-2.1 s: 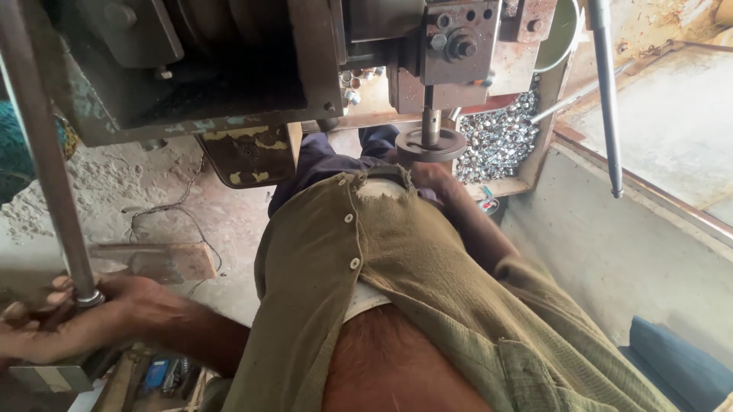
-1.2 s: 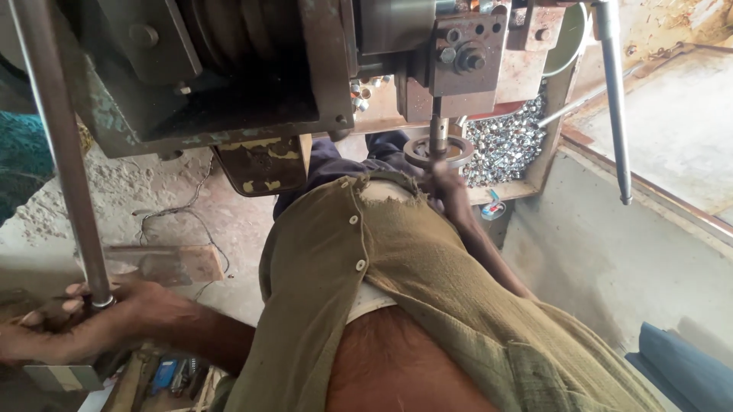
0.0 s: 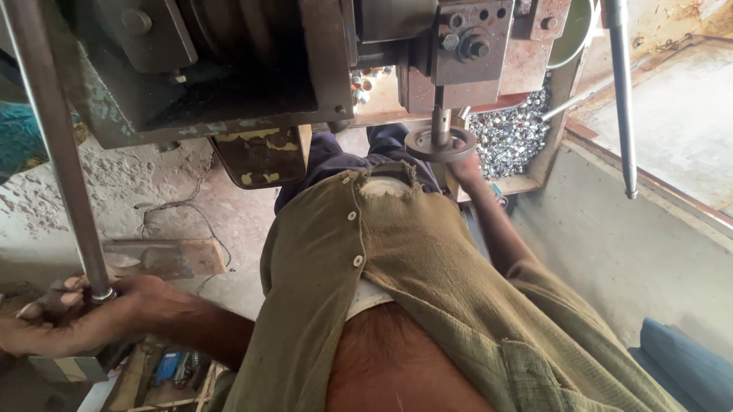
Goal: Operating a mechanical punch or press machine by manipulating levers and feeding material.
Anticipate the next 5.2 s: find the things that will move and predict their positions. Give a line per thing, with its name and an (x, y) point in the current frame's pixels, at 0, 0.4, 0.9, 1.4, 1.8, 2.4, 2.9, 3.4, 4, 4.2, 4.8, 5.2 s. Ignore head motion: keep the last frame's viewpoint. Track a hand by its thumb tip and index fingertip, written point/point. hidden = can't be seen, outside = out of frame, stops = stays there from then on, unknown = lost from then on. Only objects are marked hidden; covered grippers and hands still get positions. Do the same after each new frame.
left hand: (69, 290)/(7, 305) (49, 311)/(56, 296) (33, 333)/(26, 304) (20, 347)/(50, 312) (16, 340)/(55, 310) (23, 343)/(25, 305) (55, 333)/(71, 308) (58, 301)/(30, 302) (33, 342)/(62, 309) (35, 343)/(67, 312) (53, 340)/(49, 303) (33, 344)/(35, 303)
right hand: (443, 150)/(434, 146) (426, 151)/(415, 148) (448, 160)/(440, 151) (487, 145)/(454, 165) (499, 138)/(463, 163) (416, 152)/(416, 152) (434, 149)/(426, 145) (446, 161)/(442, 157) (501, 139)/(466, 162) (503, 137)/(467, 162) (450, 148)/(434, 173) (445, 167)/(433, 161)

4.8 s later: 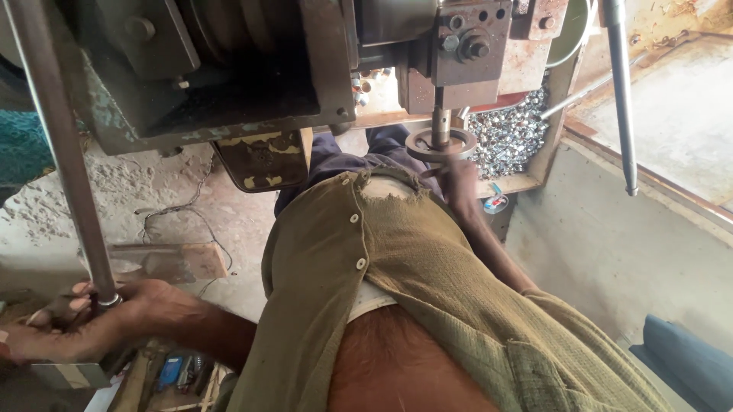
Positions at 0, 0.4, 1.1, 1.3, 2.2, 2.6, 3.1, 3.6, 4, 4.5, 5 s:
long steel lever: (68, 154) (65, 156) (75, 152) (69, 153) (67, 151) (68, 152) (64, 159) (91, 154) (70, 147) stops
left hand: (52, 344)/(48, 307) (31, 349)/(34, 307) (46, 343)/(31, 306) (40, 341)/(38, 304) (24, 349)/(46, 308) (30, 345)/(67, 316) (37, 343)/(56, 313) (48, 342)/(85, 305) (33, 350)/(63, 314) (79, 318)/(13, 331) (44, 329)/(32, 310)
right hand: (449, 147)/(433, 172) (444, 167)/(432, 161) (447, 168)/(439, 170) (437, 154)/(434, 147) (503, 137)/(465, 158) (464, 142)/(449, 166) (429, 167)/(415, 168) (408, 152)/(410, 151) (439, 171)/(430, 166) (456, 154)/(438, 167) (502, 134)/(469, 163)

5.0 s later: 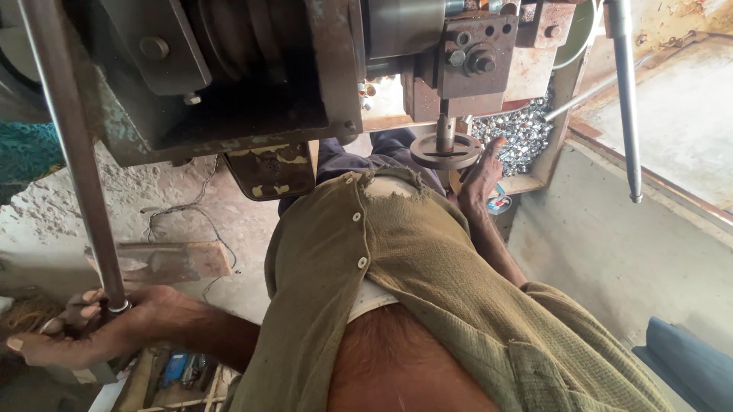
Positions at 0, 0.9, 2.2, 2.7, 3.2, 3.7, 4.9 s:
left hand: (58, 334)/(46, 315) (38, 346)/(65, 319) (75, 322)/(46, 333) (41, 356)/(74, 324) (56, 351)/(68, 311) (37, 351)/(69, 324) (58, 340)/(48, 321)
right hand: (505, 141)/(472, 169) (445, 156)/(438, 161) (439, 175)/(433, 171) (465, 158)/(441, 170) (502, 138)/(467, 164) (437, 159)/(425, 168) (456, 172)/(447, 167)

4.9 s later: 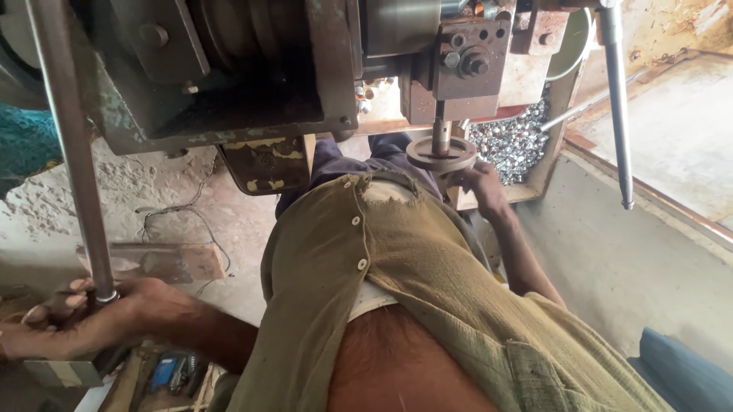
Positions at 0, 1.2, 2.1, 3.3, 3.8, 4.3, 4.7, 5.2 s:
left hand: (48, 332)/(38, 312) (56, 340)/(69, 303) (44, 332)/(57, 304) (35, 337)/(63, 308) (59, 332)/(46, 297) (62, 299)/(52, 297) (34, 332)/(53, 302) (75, 284)/(34, 311)
right hand: (456, 174)/(446, 169) (502, 143)/(463, 162) (433, 175)/(421, 176) (497, 148)/(463, 168) (506, 143)/(470, 168) (418, 161)/(411, 164) (425, 172)/(418, 169) (423, 169)/(419, 168)

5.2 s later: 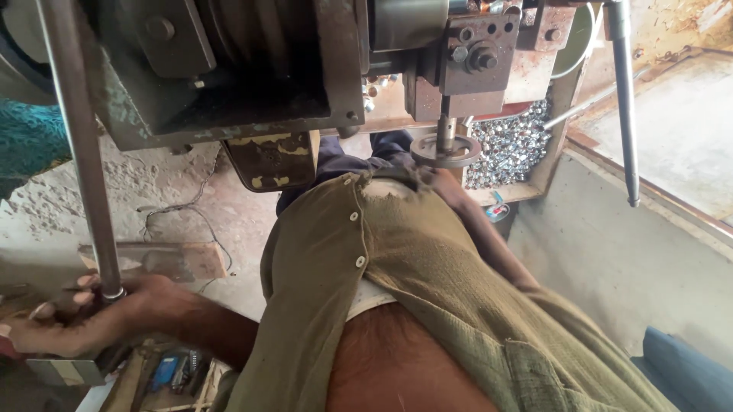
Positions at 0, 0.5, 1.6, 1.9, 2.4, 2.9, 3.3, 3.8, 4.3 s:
left hand: (75, 284)/(34, 311) (45, 319)/(55, 305) (75, 298)/(37, 311) (82, 284)/(26, 328) (93, 282)/(37, 328) (38, 341)/(65, 309) (36, 336)/(73, 312) (65, 323)/(32, 311) (83, 286)/(28, 336)
right hand: (423, 168)/(420, 167) (452, 162)/(431, 175) (437, 155)/(429, 165) (457, 160)/(447, 161) (426, 155)/(417, 150) (443, 156)/(439, 150) (498, 147)/(464, 163) (506, 142)/(468, 164) (499, 140)/(460, 153)

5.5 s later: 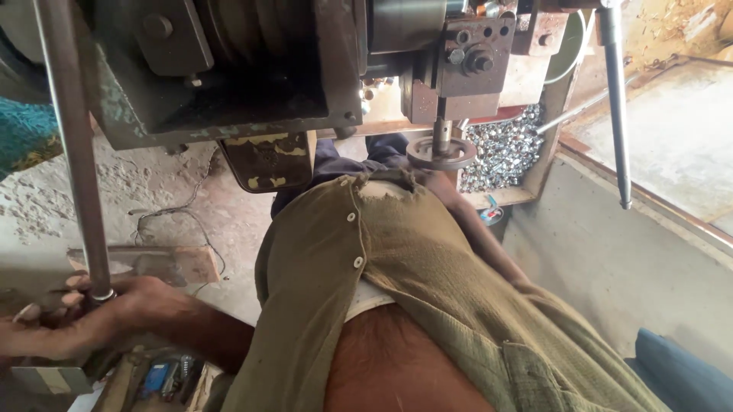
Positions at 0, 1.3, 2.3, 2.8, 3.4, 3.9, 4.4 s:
long steel lever: (79, 151) (77, 154) (95, 152) (75, 149) stops
left hand: (48, 309)/(27, 301) (33, 346)/(52, 307) (52, 318)/(47, 297) (31, 336)/(53, 304) (49, 313)/(40, 293) (75, 284)/(24, 306) (70, 283)/(29, 302)
right hand: (418, 167)/(408, 163) (499, 144)/(460, 155) (425, 162)/(419, 154) (419, 163)/(415, 157) (505, 150)/(466, 166) (451, 154)/(431, 166) (421, 166)/(412, 166)

